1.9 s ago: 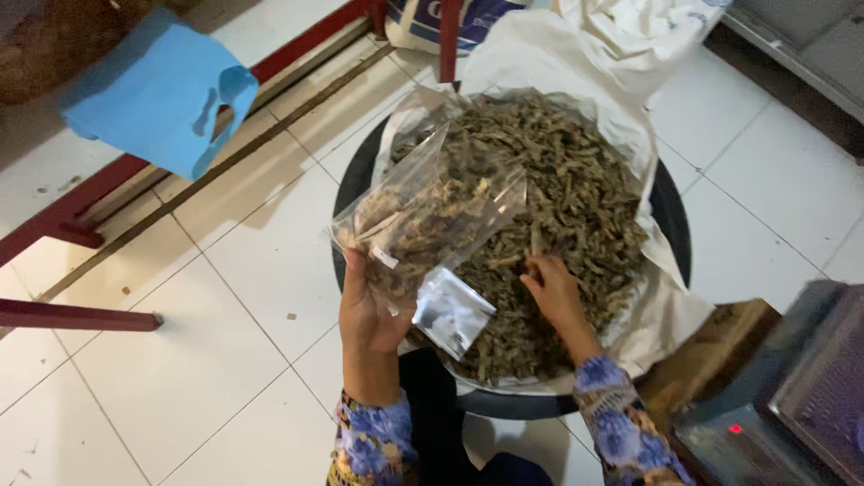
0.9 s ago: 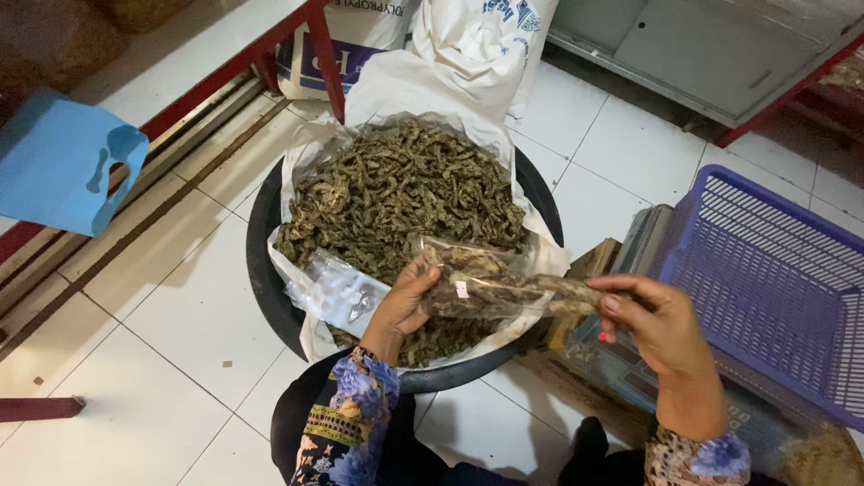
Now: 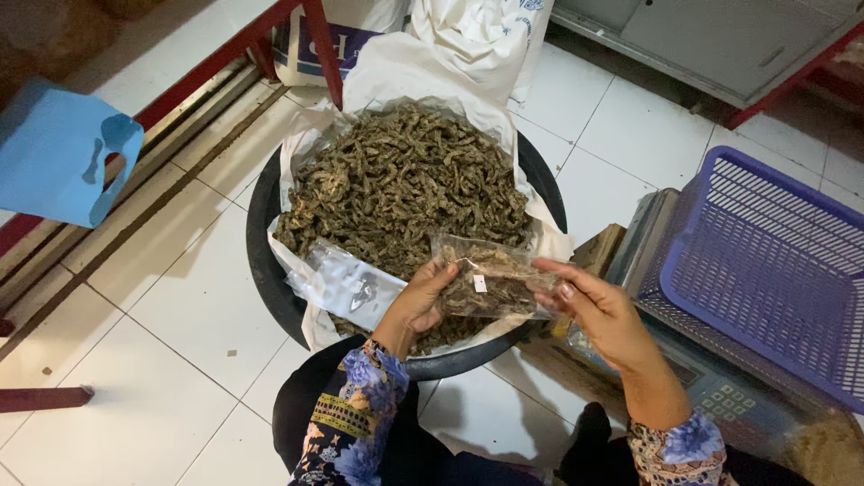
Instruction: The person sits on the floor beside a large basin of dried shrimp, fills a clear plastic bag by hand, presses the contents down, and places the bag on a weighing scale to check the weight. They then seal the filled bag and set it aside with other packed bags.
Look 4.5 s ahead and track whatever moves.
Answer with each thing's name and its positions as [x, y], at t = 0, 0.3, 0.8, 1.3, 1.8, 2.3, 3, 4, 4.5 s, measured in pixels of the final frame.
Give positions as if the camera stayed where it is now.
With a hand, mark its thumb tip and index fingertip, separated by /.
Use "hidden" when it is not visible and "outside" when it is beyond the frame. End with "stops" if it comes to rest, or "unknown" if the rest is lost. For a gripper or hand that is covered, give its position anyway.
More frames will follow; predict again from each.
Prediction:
clear plastic bag of dried shrimp: [493, 279] [498, 282] [506, 285] [510, 299] [441, 231] [428, 218] [491, 266] [518, 301] [518, 305]
left hand: [456, 264]/[465, 257] [459, 269]/[465, 257] [455, 262]/[479, 263] [464, 276]/[485, 272] [382, 239]/[412, 226] [361, 239]/[392, 226] [448, 255]/[456, 243] [476, 278]/[481, 265] [476, 280]/[485, 271]
right hand: [565, 287]/[544, 264] [557, 284]/[546, 267] [570, 279]/[560, 264] [569, 307]/[541, 294] [503, 249]/[499, 239] [443, 297]/[438, 285] [668, 258]/[670, 246] [574, 329]/[557, 317] [555, 328]/[548, 319]

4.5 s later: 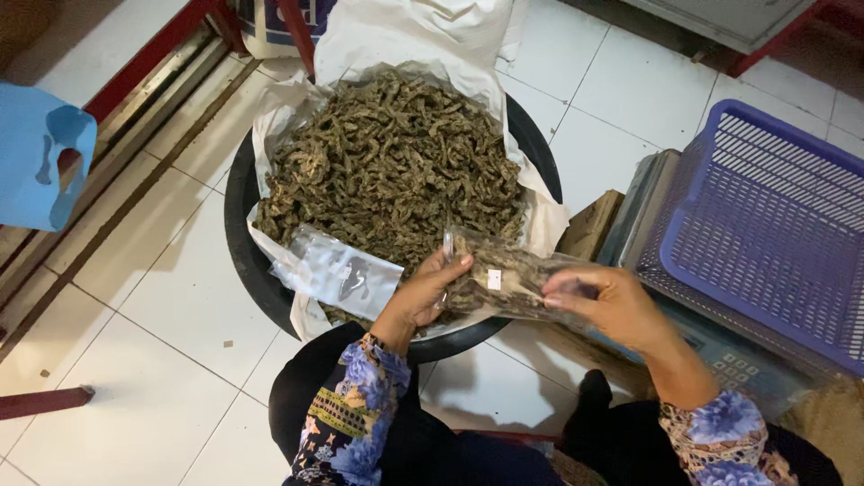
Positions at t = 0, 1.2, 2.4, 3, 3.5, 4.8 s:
clear plastic bag of dried shrimp: [513, 281] [671, 341] [767, 287] [767, 287] [767, 287] [828, 476]
left hand: [468, 258]/[478, 247] [639, 291]/[688, 360] [374, 211]/[390, 216] [428, 247]/[419, 243] [441, 295]/[422, 268] [384, 286]/[369, 277]
right hand: [552, 303]/[544, 294] outside [863, 450]/outside [847, 433]/outside [837, 328]/[856, 310] outside

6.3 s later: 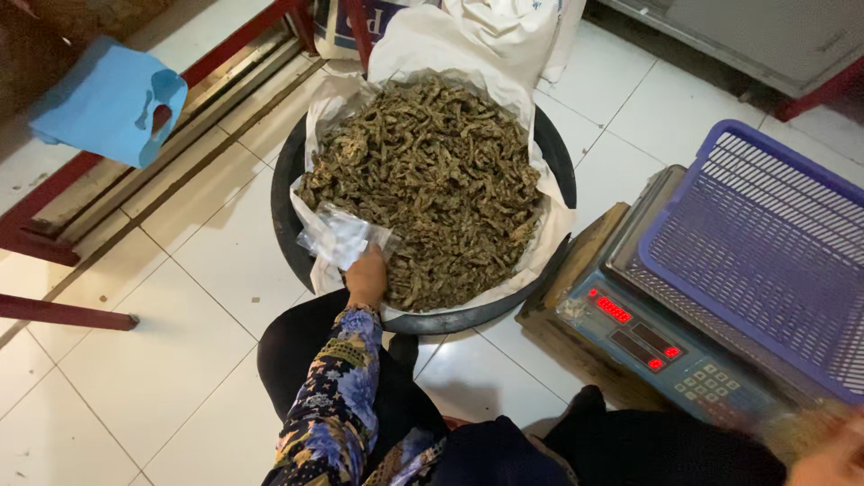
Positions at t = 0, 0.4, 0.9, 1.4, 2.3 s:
empty clear plastic bag: [348, 238] [364, 244] [372, 202] [521, 282] [521, 246]
left hand: [382, 252]/[376, 249] [388, 239]/[377, 236] [369, 198]/[361, 199] [509, 271]/[499, 276] [515, 269]/[507, 274]

